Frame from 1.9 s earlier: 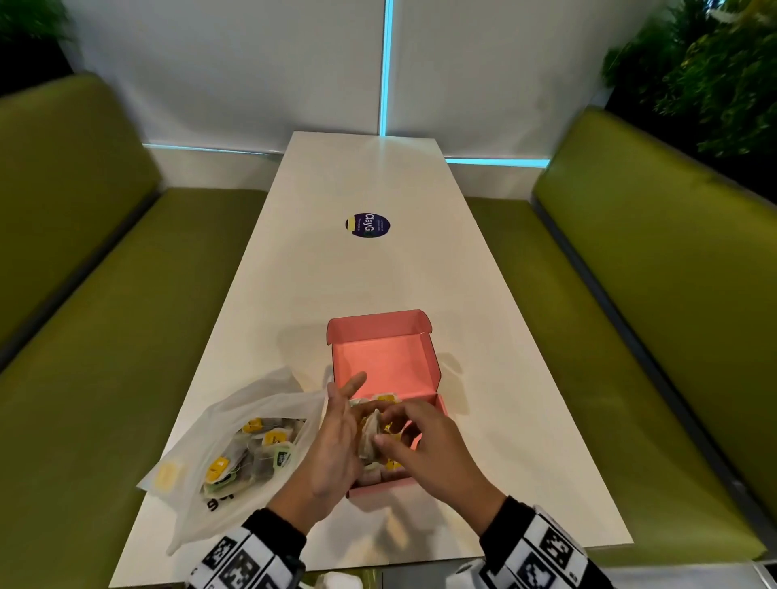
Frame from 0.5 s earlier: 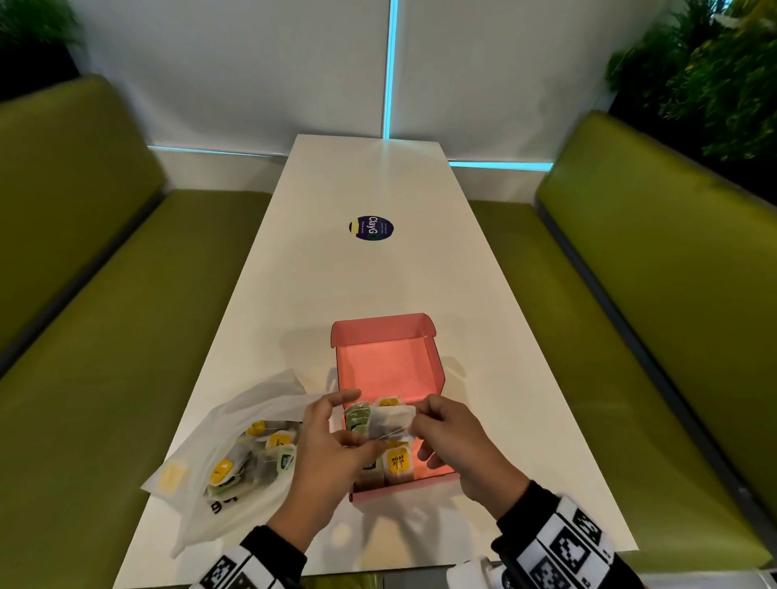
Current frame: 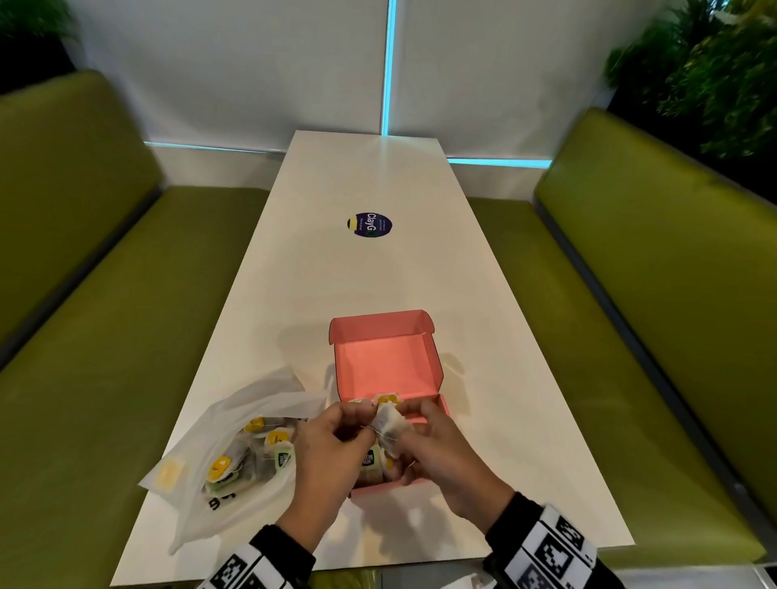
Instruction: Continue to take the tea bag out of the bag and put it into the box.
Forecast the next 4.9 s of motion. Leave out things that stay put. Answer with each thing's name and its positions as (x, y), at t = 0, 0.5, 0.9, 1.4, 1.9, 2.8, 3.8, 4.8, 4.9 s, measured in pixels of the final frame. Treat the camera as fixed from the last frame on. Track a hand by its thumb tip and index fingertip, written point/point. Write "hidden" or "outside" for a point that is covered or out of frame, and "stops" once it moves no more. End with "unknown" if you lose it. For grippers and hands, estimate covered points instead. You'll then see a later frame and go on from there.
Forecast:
yellow-tag tea bag: (388, 426) (396, 432) (400, 449) (402, 465) (404, 466) (398, 446) (412, 422) stops
left hand: (372, 430)/(376, 414) (374, 423)/(377, 413) (382, 434)/(377, 425) (380, 448)/(391, 433) (382, 446)/(391, 439) (384, 436)/(387, 440) (384, 431)/(389, 420) (389, 410)/(385, 393) (392, 426)/(399, 411)
right hand: (390, 438)/(389, 418) (384, 427)/(381, 424) (392, 449)/(386, 441) (394, 478)/(393, 444) (394, 475)/(394, 451) (406, 487)/(389, 441) (410, 420)/(409, 416) (398, 433)/(406, 416) (397, 437)/(401, 420)

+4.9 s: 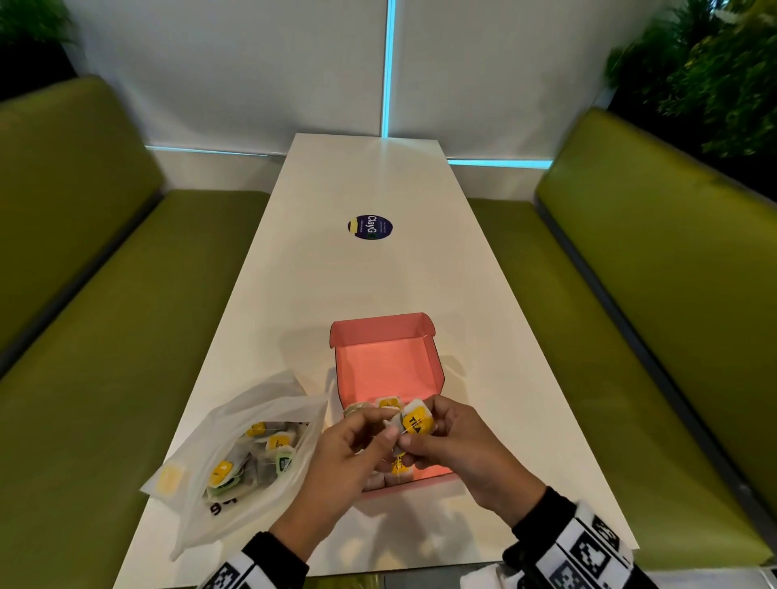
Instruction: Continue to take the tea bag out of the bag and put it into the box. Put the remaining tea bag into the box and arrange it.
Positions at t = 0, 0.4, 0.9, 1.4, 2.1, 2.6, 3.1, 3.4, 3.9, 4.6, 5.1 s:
yellow-tag tea bag: (413, 421) (404, 426) (434, 407) (424, 463) (420, 472) (416, 478) (413, 481) (405, 475) (395, 467) (399, 463) (401, 453)
left hand: (392, 430)/(399, 415) (385, 438)/(392, 431) (365, 440)/(373, 436) (395, 487)/(394, 439) (393, 499)/(393, 430) (401, 489)/(391, 428) (403, 493)/(394, 424) (396, 466)/(395, 420) (380, 520)/(374, 502) (379, 500)/(375, 496) (369, 479)/(370, 464)
right hand: (397, 441)/(401, 424) (411, 419)/(413, 417) (435, 409)/(438, 407) (435, 462)/(429, 458) (426, 475)/(417, 470) (421, 491)/(406, 485) (412, 492)/(397, 478) (419, 468)/(405, 467) (405, 457)/(401, 447) (408, 491)/(394, 471) (413, 489)/(400, 470)

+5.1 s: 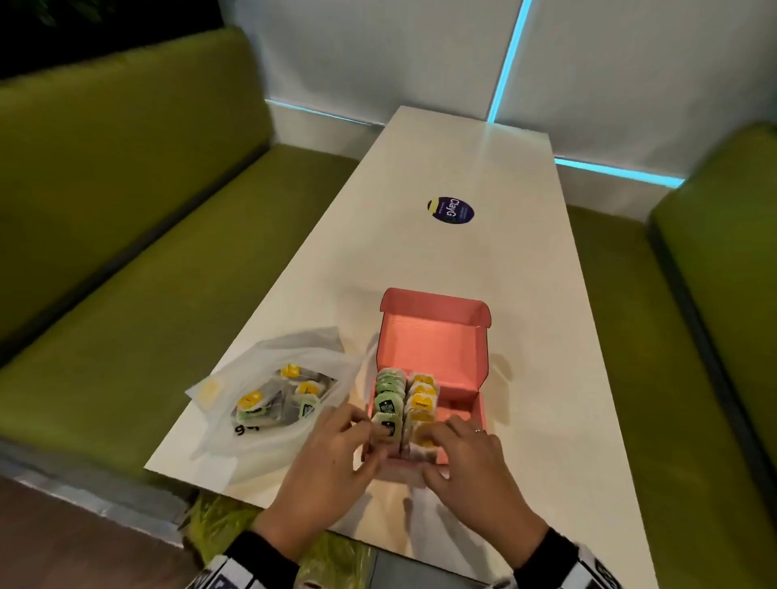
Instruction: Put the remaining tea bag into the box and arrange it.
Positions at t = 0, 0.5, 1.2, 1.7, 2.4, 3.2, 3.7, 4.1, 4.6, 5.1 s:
translucent plastic bag: (272, 401) (280, 398) (281, 379) (280, 384) (278, 395) (248, 371) stops
yellow-tag tea bag: hidden hidden hidden hidden (276, 412) (341, 372) (356, 367) (339, 337) (365, 350) (386, 349)
green-tag tea bag: hidden hidden hidden hidden (296, 380) (387, 309) (432, 358) (443, 382) (436, 354) (442, 351)
yellow-tag tea bag: hidden hidden hidden hidden (310, 381) (359, 318) (410, 358) (427, 387) (433, 359) (441, 355)
left hand: (381, 453)/(386, 440) (263, 402)/(253, 381) (233, 406)/(252, 357) (236, 417)/(251, 363) (247, 414)/(260, 355) (327, 319)/(387, 350) (377, 345)/(384, 364) (344, 296)/(368, 322) (334, 301)/(395, 300) (363, 293)/(362, 318)
right hand: (423, 479)/(415, 456) (285, 401)/(261, 402) (294, 374)/(290, 359) (261, 414)/(259, 388) (306, 402)/(277, 370) (364, 344)/(359, 298) (411, 362)/(419, 334) (414, 386)/(416, 367) (378, 358)/(396, 301) (397, 344)/(399, 344)

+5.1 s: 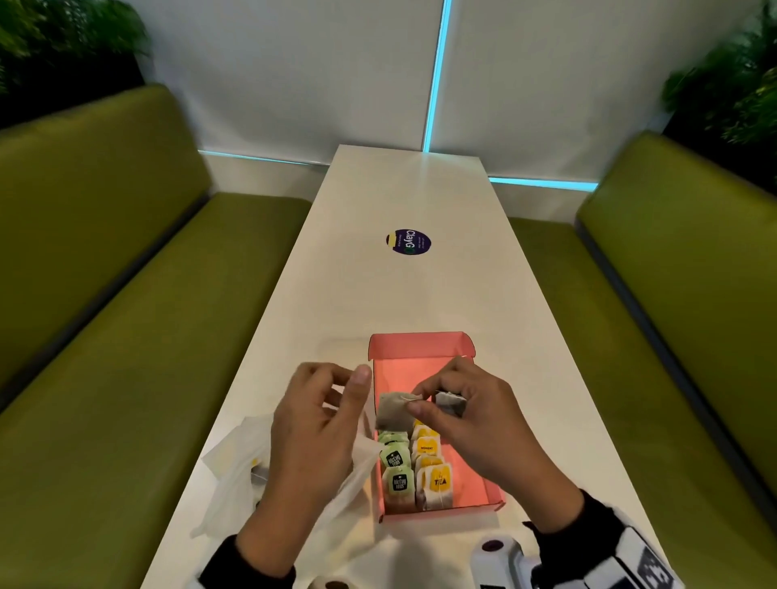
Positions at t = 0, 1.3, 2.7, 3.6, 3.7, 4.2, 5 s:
yellow-tag tea bag: (396, 410) (398, 384) (390, 405) (387, 406) (391, 407) (399, 376) (425, 413)
green-tag tea bag: (450, 402) (445, 401) (447, 406) (458, 408) (458, 410) (435, 424) (471, 406)
yellow-tag tea bag: (450, 407) (445, 404) (447, 412) (455, 413) (456, 414) (435, 429) (470, 410)
left hand: (369, 364)/(368, 385) (387, 379)/(394, 377) (421, 417)/(420, 383) (396, 400)/(404, 387) (397, 403)/(403, 387) (403, 402)/(420, 404) (418, 427)/(426, 439)
right hand: (405, 403)/(408, 403) (397, 389)/(398, 385) (402, 416)/(418, 411) (399, 422)/(408, 401) (399, 424)/(407, 405) (399, 419)/(397, 402) (421, 442)/(418, 393)

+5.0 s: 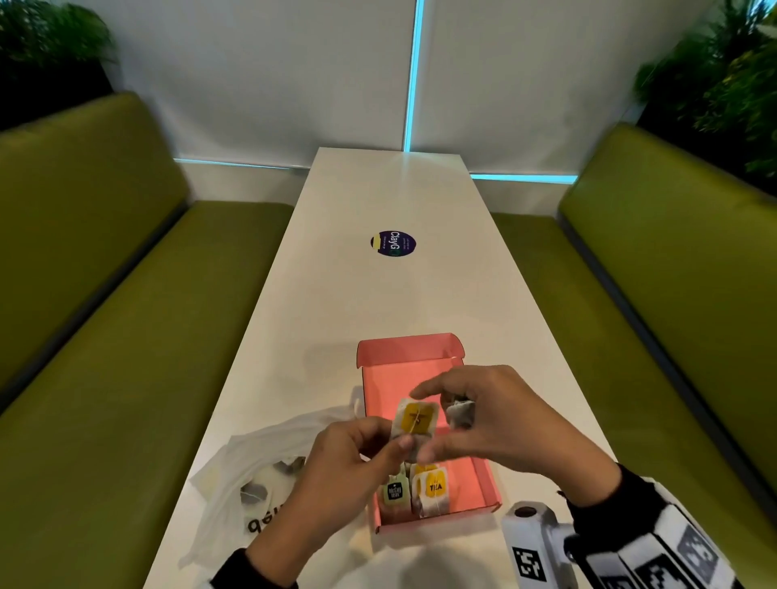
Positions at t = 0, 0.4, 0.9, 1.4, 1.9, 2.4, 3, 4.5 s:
yellow-tag tea bag: (415, 423) (449, 420) (445, 441) (446, 452) stops
green-tag tea bag: (460, 413) (481, 401) (475, 406) (470, 409) (430, 432) (426, 441) (391, 443) (412, 426)
yellow-tag tea bag: (460, 418) hidden hidden hidden (428, 454) (441, 452) (458, 459) hidden
left hand: (409, 437)/(417, 448) (411, 474)/(418, 470) (396, 515)/(406, 474) (417, 497)/(417, 473) (426, 436)/(423, 401) (419, 437)/(424, 434) (382, 441)/(394, 454) (396, 449)/(398, 430)
right hand: (412, 454)/(407, 403) (448, 408)/(446, 401) (445, 429)/(447, 423) (433, 410)/(445, 414) (429, 456)/(407, 421) (411, 471)/(411, 446) (425, 411)/(434, 429) (408, 444)/(412, 436)

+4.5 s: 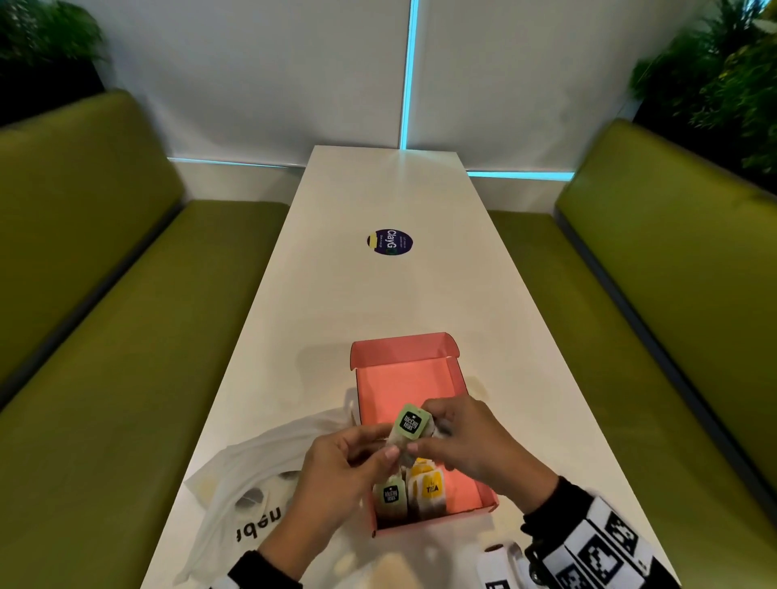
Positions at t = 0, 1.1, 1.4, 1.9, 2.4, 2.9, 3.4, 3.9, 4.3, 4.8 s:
pink cardboard box: (415, 424) (416, 425) (414, 427) (417, 431) (419, 436) stops
green-tag tea bag: (410, 429) (398, 517) (397, 527) (400, 532) (393, 523) stops
yellow-tag tea bag: hidden hidden hidden hidden hidden (434, 458) (422, 439) (425, 427) (425, 437) (419, 441)
left hand: (395, 451)/(396, 431) (368, 522)/(370, 497) (376, 534)/(369, 503) (377, 542)/(368, 507) (379, 511)/(378, 481) (423, 450)/(420, 435) (423, 443)/(415, 429) (409, 448)/(419, 406) (418, 427)/(427, 420) (410, 428)/(416, 406)
right hand: (406, 446)/(410, 438) (413, 520)/(399, 515) (403, 529)/(395, 520) (407, 533)/(394, 524) (401, 504)/(399, 492) (442, 419)/(419, 422) (454, 408)/(431, 399) (442, 429)/(440, 423) (430, 422)/(429, 414) (437, 412)/(421, 403)

